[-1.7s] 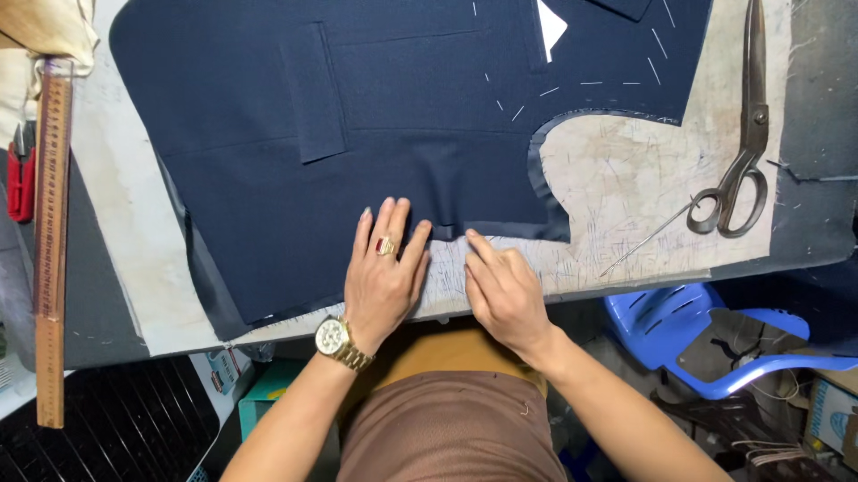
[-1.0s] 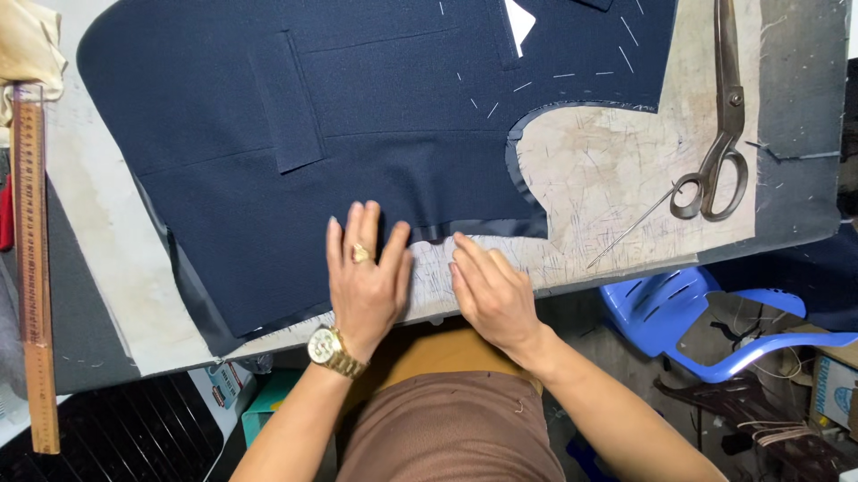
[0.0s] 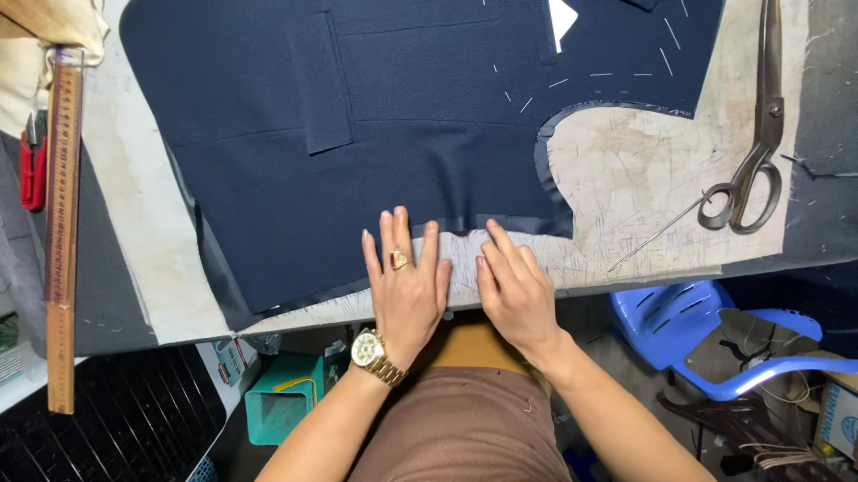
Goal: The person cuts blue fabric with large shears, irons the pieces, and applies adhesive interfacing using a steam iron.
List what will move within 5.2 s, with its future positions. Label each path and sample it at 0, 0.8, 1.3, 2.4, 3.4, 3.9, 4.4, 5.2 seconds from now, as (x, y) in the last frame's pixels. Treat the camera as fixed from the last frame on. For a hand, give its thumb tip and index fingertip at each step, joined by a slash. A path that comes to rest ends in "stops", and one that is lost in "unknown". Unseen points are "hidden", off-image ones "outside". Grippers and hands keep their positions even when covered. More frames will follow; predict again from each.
white interfacing square: hidden hidden hidden (186, 78) (386, 213) (388, 226) (393, 229) (393, 235)
left hand: (447, 258)/(434, 224) (403, 198)/(409, 187) outside (145, 20)/(133, 24) (364, 238)/(361, 252) (356, 245)/(350, 226) (374, 259)/(368, 223) (355, 265)/(352, 239)
right hand: (481, 259)/(481, 244) (481, 268)/(474, 250) (469, 186)/(463, 183) (233, 86)/(274, 28) (422, 242)/(446, 205) (423, 252)/(446, 220) (428, 259)/(451, 226) (733, 191)/(752, 170)

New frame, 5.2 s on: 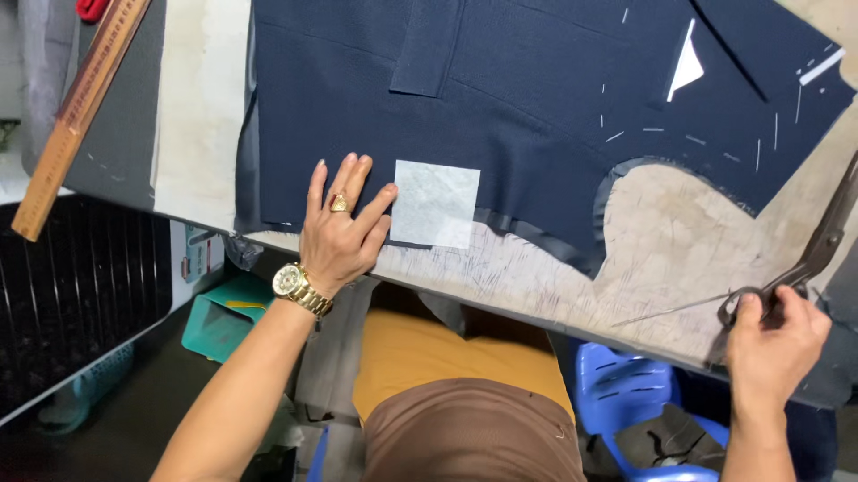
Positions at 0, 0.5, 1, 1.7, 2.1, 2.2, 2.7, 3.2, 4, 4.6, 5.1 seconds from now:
navy jacket front panel: (516, 74) (516, 74) (516, 74) (516, 74) (516, 74) (516, 74) (516, 74) (516, 74) (516, 74) (516, 74) (484, 91)
large tailor's shears: (811, 254) (665, 330) (643, 311) (620, 296) (492, 373) (466, 361) (410, 324) (403, 329) (674, 342) (758, 319) (758, 319)
left hand: (386, 213)/(396, 187) (407, 221)/(414, 190) (407, 222)/(413, 189) (405, 223)/(409, 190) (407, 218)/(415, 185) (406, 219)/(414, 188) (404, 223)/(411, 190) (403, 224)/(412, 192) (403, 224)/(410, 191) (356, 228)/(342, 210) (358, 159)/(339, 151)
right hand: (752, 299)/(778, 287) (659, 391)/(647, 377) (653, 341)/(628, 319) (634, 334)/(618, 308) (499, 424)/(480, 396) (452, 411)/(437, 395) (365, 363)/(375, 349) (364, 373)/(364, 361) (598, 347)/(613, 359) (528, 269)/(527, 264) (416, 231)/(462, 229)

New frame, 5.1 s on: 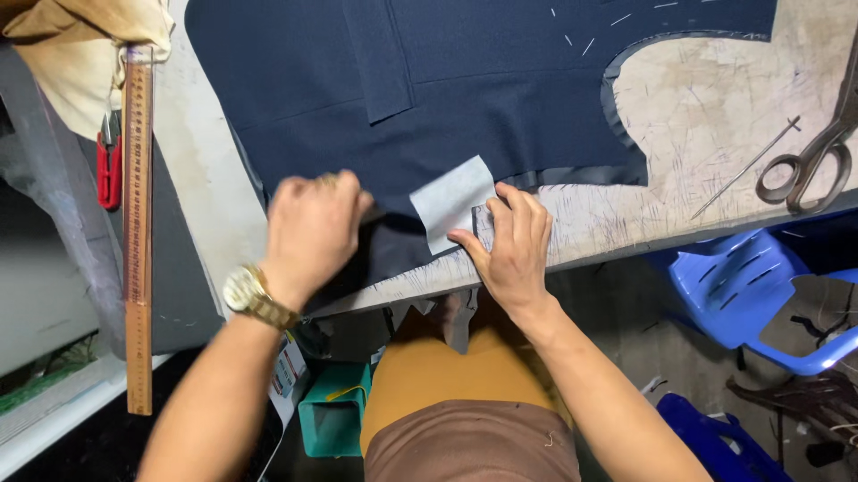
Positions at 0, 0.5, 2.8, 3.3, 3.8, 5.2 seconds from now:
navy jacket front panel: (442, 83) (465, 29) stops
wooden pressing block: hidden hidden outside outside (175, 273) (211, 250)
steam iron: hidden hidden outside outside outside (488, 216)
left hand: (369, 197)/(349, 199) (434, 222)/(431, 191) outside (267, 42)/outside (220, 303)/(159, 300) (243, 269)/(200, 278)
right hand: (451, 231)/(490, 206) (454, 228)/(491, 203) outside unknown

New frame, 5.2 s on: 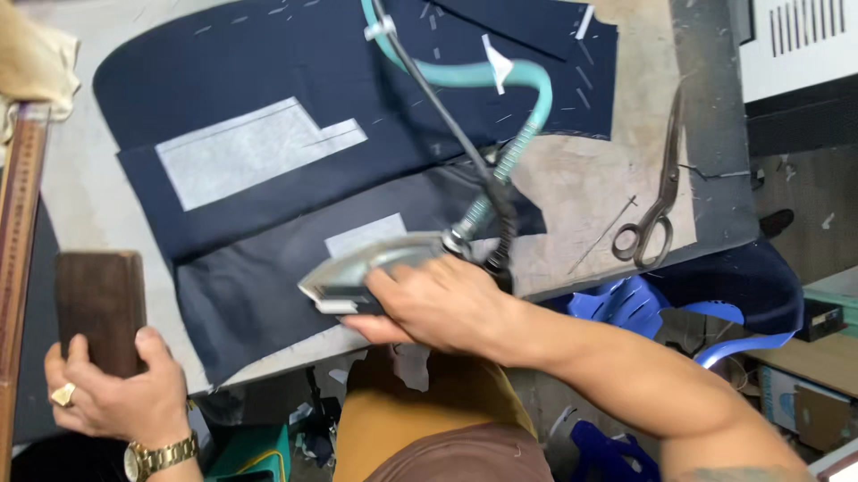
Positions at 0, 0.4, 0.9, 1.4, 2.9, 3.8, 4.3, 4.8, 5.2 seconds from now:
steam iron: (395, 274) (493, 217) (573, 205) (358, 237) (378, 253) (378, 253) (376, 256) (433, 351) (326, 255)
left hand: (140, 330)/(85, 343) (140, 334)/(87, 344) (140, 335)/(83, 341) (136, 338)/(66, 342) (126, 330)/(79, 340) (117, 315)/(69, 329) (118, 321)/(65, 329) (138, 330)/(67, 340) (139, 332)/(62, 343)
right hand: (353, 326)/(395, 285) (458, 247)/(488, 222) (570, 236)/(588, 211) (324, 282)/(365, 245) outside (491, 21)/(470, 48) (329, 319)/(354, 275) (407, 410)/(429, 365) (283, 298)/(319, 262)

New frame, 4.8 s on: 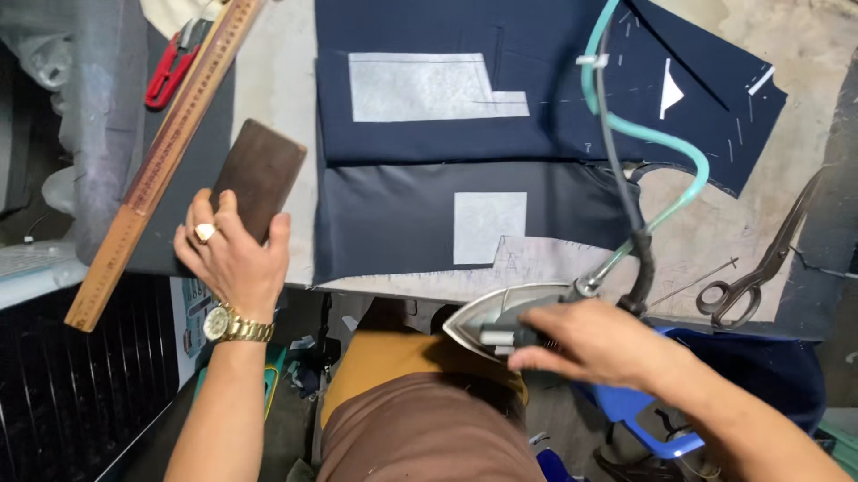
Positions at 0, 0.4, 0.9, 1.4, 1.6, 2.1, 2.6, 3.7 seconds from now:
steam iron: (530, 325) (468, 206) (427, 283) (499, 247) (493, 203) (506, 198) (511, 203) (506, 209)
right hand: (509, 366)/(530, 336) (439, 228)/(473, 209) (383, 342)/(417, 311) (486, 286)/(515, 267) (463, 235)/(508, 220) (477, 230)/(528, 209) (477, 238)/(529, 212) (475, 248)/(525, 222)

